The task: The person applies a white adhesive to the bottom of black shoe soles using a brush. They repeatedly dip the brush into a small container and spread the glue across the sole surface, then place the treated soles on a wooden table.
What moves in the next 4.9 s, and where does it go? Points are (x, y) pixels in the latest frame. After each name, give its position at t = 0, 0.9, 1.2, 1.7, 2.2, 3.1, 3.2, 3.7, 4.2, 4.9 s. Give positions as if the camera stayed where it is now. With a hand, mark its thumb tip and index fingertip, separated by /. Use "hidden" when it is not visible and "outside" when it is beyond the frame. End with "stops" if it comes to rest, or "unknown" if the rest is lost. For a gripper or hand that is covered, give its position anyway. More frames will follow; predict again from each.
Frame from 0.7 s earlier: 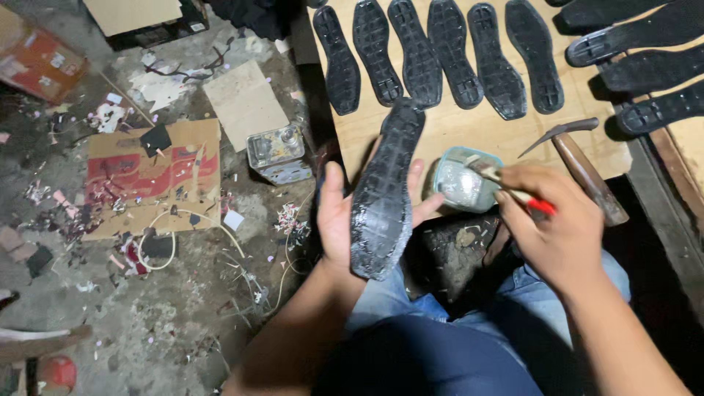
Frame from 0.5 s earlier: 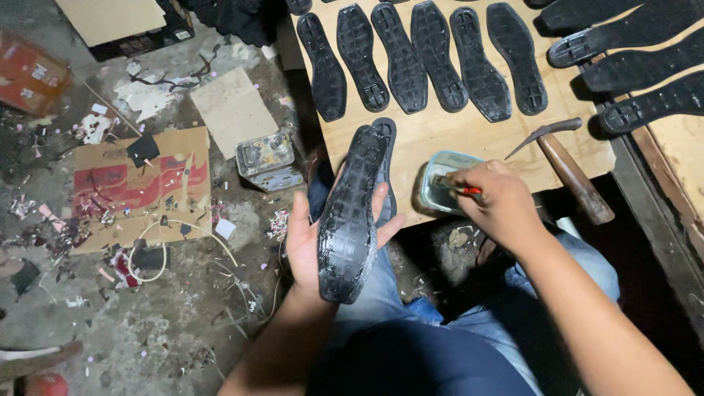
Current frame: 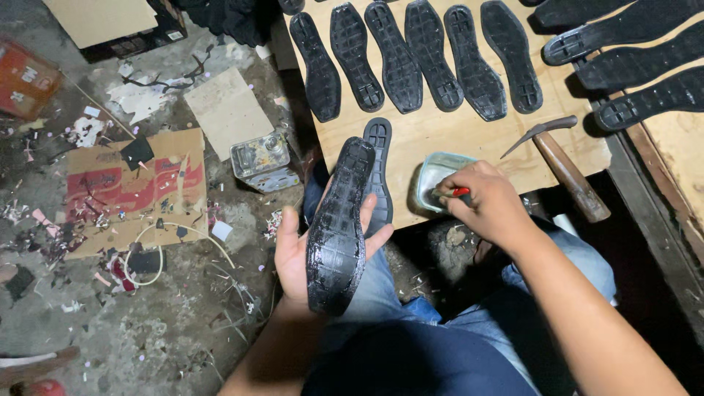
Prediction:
black rubber shoe sole: (340, 225) (402, 202) (400, 203) (395, 208) (390, 191) (400, 260) (400, 260) (388, 257) (397, 280) (551, 161)
glue brush with red-tipped handle: (452, 192) (459, 289) (464, 283) (438, 325) (496, 332) (607, 195) (604, 206) (523, 278) (497, 233) (675, 226)
left hand: (283, 208)/(340, 179) (350, 184)/(394, 144) (347, 181)/(392, 145) (335, 172)/(390, 136) (296, 182)/(384, 142) (322, 224)/(420, 210) (320, 224)/(419, 211) (315, 229)/(406, 208) (332, 229)/(422, 244) (321, 169)/(368, 154)
right hand: (451, 202)/(447, 190) (441, 300)/(450, 278) (439, 285)/(452, 266) (437, 334)/(426, 320) (457, 335)/(460, 301) (579, 193)/(587, 178) (579, 204)/(587, 190) (491, 268)/(485, 254) (478, 273)/(483, 196) (593, 225)/(694, 195)

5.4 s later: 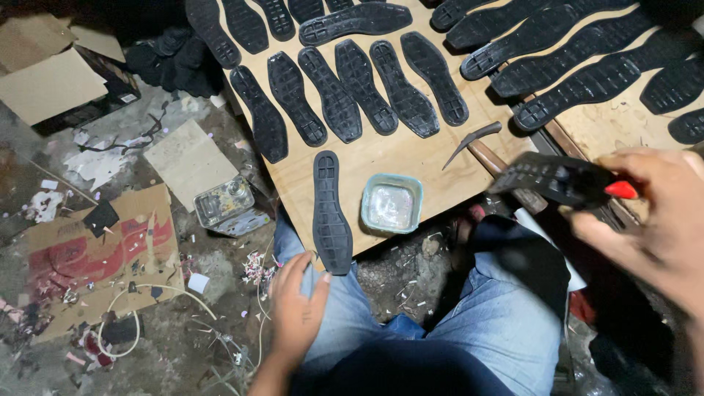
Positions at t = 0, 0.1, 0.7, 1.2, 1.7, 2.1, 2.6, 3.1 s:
black rubber shoe sole: (547, 179) (507, 162) (621, 223) (611, 188) (613, 120) (610, 116) (618, 114) (611, 120)
glue brush with red-tipped handle: (614, 190) (579, 171) outside (694, 214) (698, 87) (689, 73) outside (678, 82)
left hand: (325, 279)/(308, 256) (346, 284)/(319, 247) (305, 280)/(270, 254) (308, 288)/(270, 264) (299, 293)/(259, 271) (299, 291)/(259, 270) (303, 290)/(265, 265) (310, 290)/(273, 262)
right hand: (581, 220)/(611, 165) (543, 198)/(577, 156) (645, 262)/outside (656, 220)/(680, 158) (671, 111)/(679, 52) (683, 89)/(671, 34) (697, 81)/(693, 23) (691, 85)/(677, 33)

